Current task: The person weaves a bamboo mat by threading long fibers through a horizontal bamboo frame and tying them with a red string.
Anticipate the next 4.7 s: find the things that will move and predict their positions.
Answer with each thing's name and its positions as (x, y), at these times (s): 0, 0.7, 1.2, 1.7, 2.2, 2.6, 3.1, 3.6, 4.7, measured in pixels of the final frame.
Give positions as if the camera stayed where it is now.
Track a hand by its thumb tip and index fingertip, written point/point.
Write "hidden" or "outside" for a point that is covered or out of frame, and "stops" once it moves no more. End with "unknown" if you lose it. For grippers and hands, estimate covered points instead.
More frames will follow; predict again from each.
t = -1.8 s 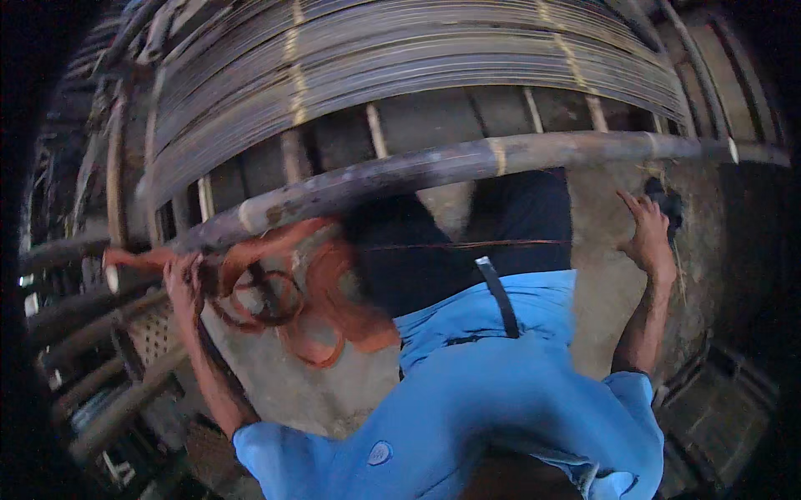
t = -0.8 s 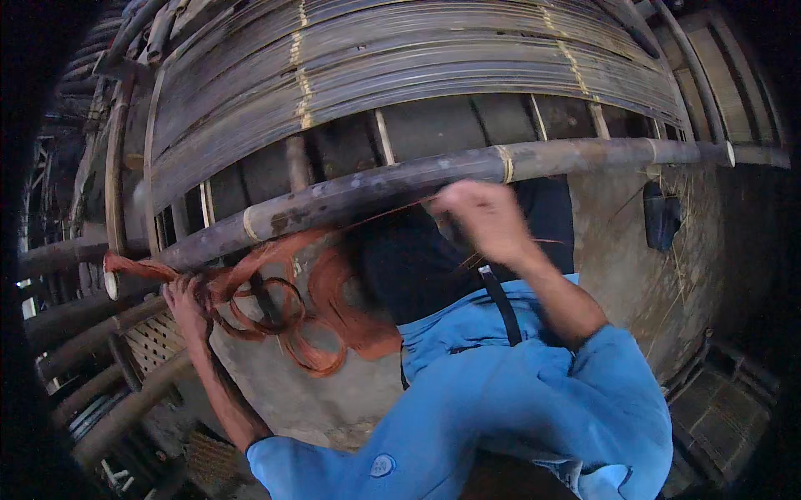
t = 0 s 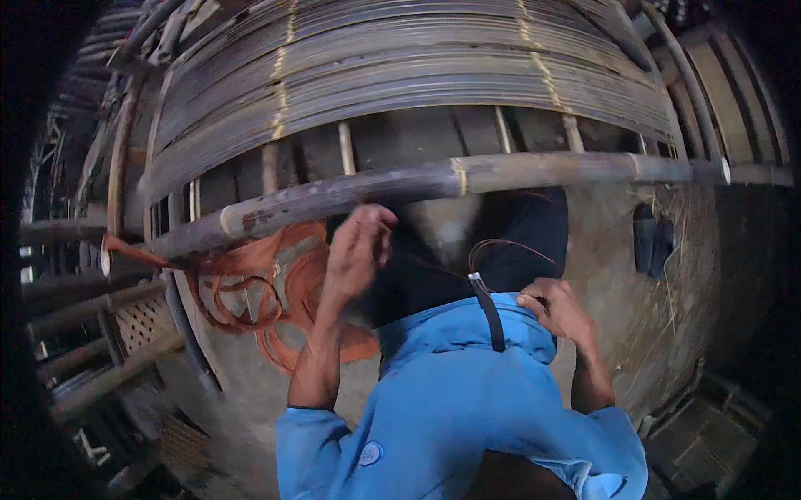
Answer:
thin red string: (482, 245) (448, 245) (479, 241) (460, 217) (461, 213) (483, 250) (478, 247) (453, 221) (446, 236)
left hand: (373, 210)/(392, 218) (379, 280)/(376, 304) (429, 242)/(419, 225) (449, 204)/(453, 201) (447, 193)/(454, 192) (467, 219)/(469, 229) (447, 209)/(444, 204) (445, 217)/(445, 202) (441, 229)/(444, 225)
right hand: (521, 300)/(521, 291) (511, 205)/(503, 230) (477, 205)/(475, 196) (458, 222)/(472, 204) (466, 230)/(472, 209) (488, 216)/(482, 188) (474, 211)/(468, 212) (459, 224)/(462, 218) (458, 234)/(456, 224)

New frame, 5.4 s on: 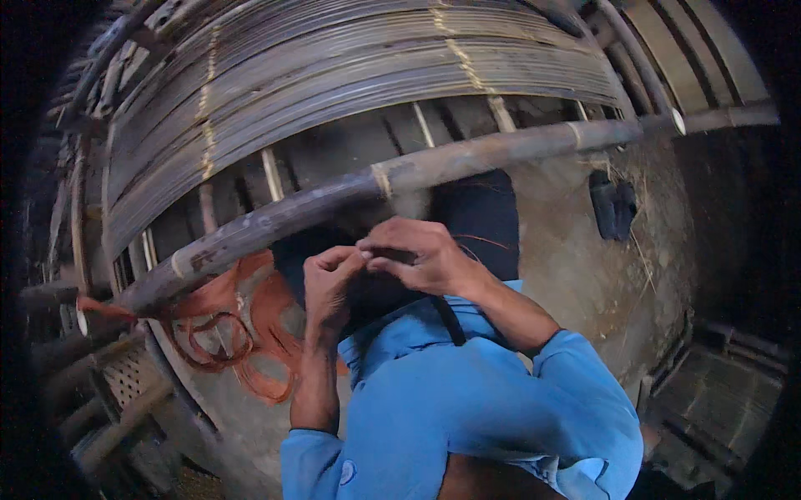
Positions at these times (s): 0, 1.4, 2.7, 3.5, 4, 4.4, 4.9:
thin red string: (365, 252) (270, 224) (276, 237) (280, 220) (283, 223) (277, 231) (275, 222)
left hand: (364, 252)/(368, 251) (267, 244)/(282, 229) (272, 232)/(283, 226) (278, 230)/(271, 221) (281, 232)/(273, 225) (265, 233)/(268, 227) (268, 226)/(278, 222)
right hand: (376, 257)/(368, 245) (298, 203)/(291, 206) (285, 256)/(277, 242) (288, 220)/(286, 221) (289, 223)/(287, 222) (288, 240)/(281, 229) (281, 232)/(278, 217)

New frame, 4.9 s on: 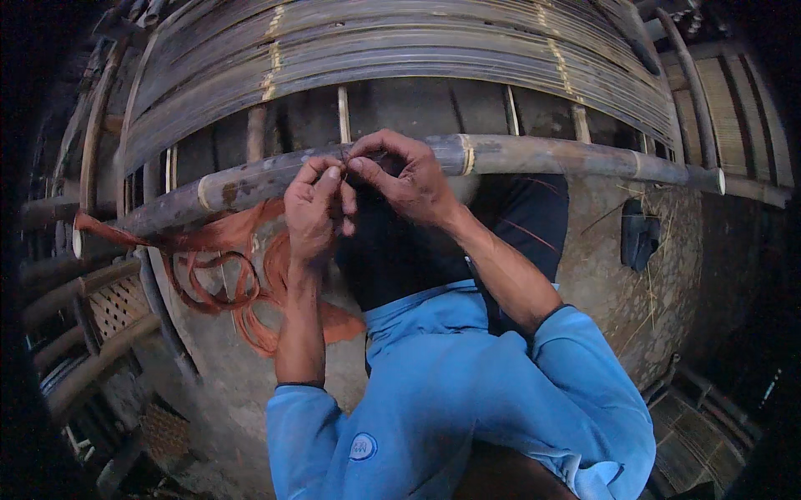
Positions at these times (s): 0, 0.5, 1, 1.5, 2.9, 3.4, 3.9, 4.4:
thin red string: (345, 165) (348, 163) (350, 161) (335, 168) (356, 178) (330, 188) (435, 189) (532, 198)
left hand: (336, 167)/(347, 165) (342, 168)/(344, 163) (353, 182)/(351, 162) (330, 175)/(323, 171) (333, 147)/(332, 179) (243, 140)/(263, 179) (180, 301)/(215, 311) (173, 256)/(174, 266)
right hand: (352, 177)/(351, 160) (359, 163)/(350, 161) (360, 160)/(349, 163) (359, 160)/(357, 153) (374, 146)/(381, 140) (363, 150)/(365, 146) (366, 217)/(413, 191) (626, 181)/(630, 168)

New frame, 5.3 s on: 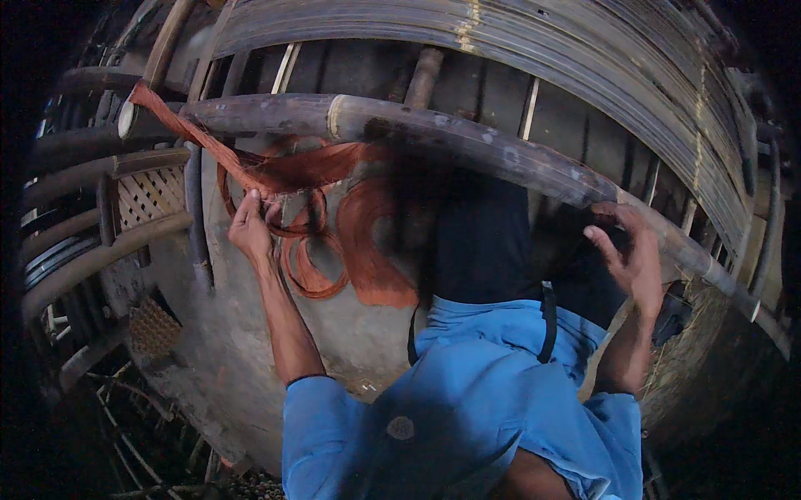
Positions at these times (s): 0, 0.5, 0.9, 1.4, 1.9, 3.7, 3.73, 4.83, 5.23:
bundle of orange-red strings: (282, 175) (273, 186) (260, 191) (283, 185) (270, 210) (295, 188) (297, 192) (372, 235) (358, 291)
thin red string: hidden hidden hidden hidden (315, 190) hidden hidden outside (522, 139)
left hand: (253, 191)/(259, 190) (261, 198)/(271, 195) (259, 202)/(266, 196) (280, 189)/(284, 174) (295, 205)/(286, 192) (362, 235)/(356, 220) (363, 228)/(363, 218) (329, 248)/(324, 258) (388, 264)/(377, 278)
right hand: (593, 230)/(602, 213) (344, 221)/(345, 197) (304, 208)/(307, 198) (320, 197)/(325, 201) (326, 184)/(328, 191) (338, 101)/(295, 118) (356, 80)/(314, 93) unknown

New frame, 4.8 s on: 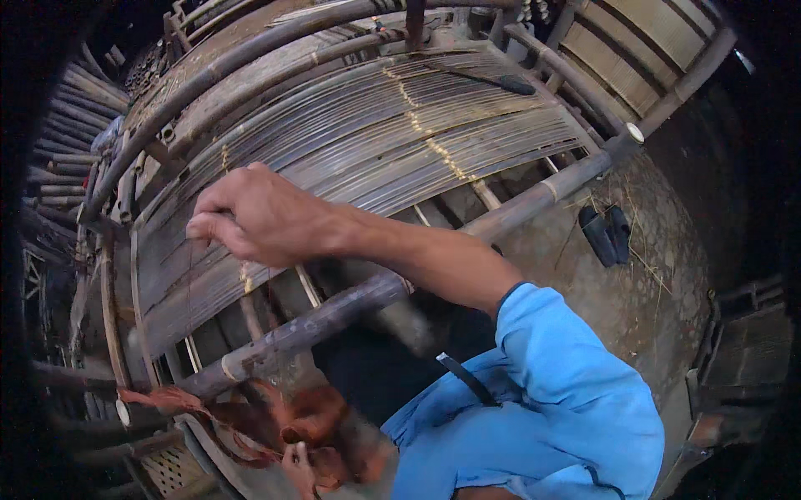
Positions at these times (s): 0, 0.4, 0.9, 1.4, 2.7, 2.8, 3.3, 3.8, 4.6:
bundle of orange-red strings: (307, 419) (291, 450) (286, 438) (297, 446) (245, 425) (245, 425) (273, 439) (280, 414) (290, 423)
thin red string: (190, 281) (234, 350) (280, 403) hidden (336, 371) (329, 380) (323, 361) (411, 347) (360, 369)
left hand: (298, 443)/(302, 451) (318, 429)/(323, 441) (327, 428)/(329, 437) (333, 434)/(325, 438) (330, 384)/(324, 378) (327, 389)/(320, 381) (249, 394)/(227, 383) (220, 413)/(209, 408) (246, 410)/(241, 401)
right hand: (196, 229)/(206, 233) (306, 432)/(273, 419) (290, 429)/(323, 438) (286, 314)/(302, 320) (359, 371)/(331, 334) (339, 399)/(315, 375) (402, 336)/(399, 330) (616, 217)/(620, 218) (435, 358)/(429, 345)

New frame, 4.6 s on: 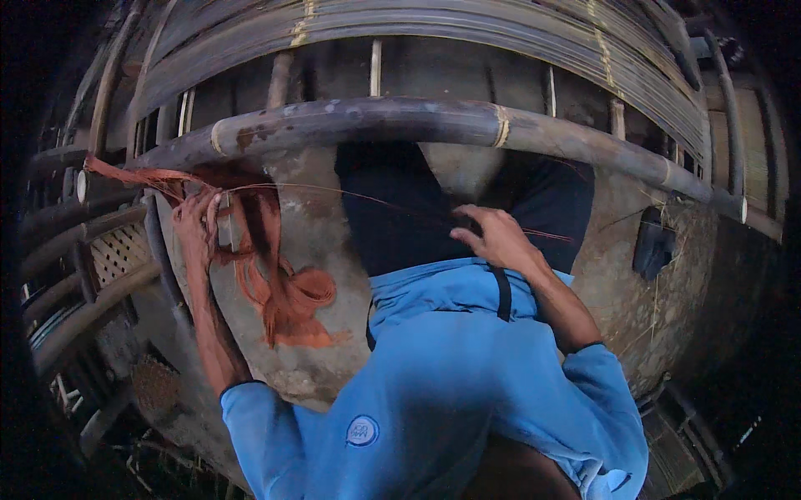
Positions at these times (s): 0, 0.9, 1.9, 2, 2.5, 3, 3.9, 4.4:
bundle of orange-red strings: (257, 231) (273, 218) stops
thin red string: (369, 199) (558, 204) (549, 231) (498, 223) (469, 205) (454, 212) stops
left hand: (214, 201)/(212, 189) (384, 196)/(379, 131) (375, 181)/(372, 192) (463, 203)/(450, 206) (451, 207)/(449, 199) (432, 192)/(436, 189) (450, 210)/(455, 210) (449, 216)/(445, 215)
right hand: (459, 230)/(460, 213) (574, 208)/(568, 207) (610, 215)/(626, 200) (552, 200)/(560, 173) (485, 222)/(482, 217) (455, 259)/(457, 251) (470, 199)/(464, 195) (474, 210)/(474, 196)

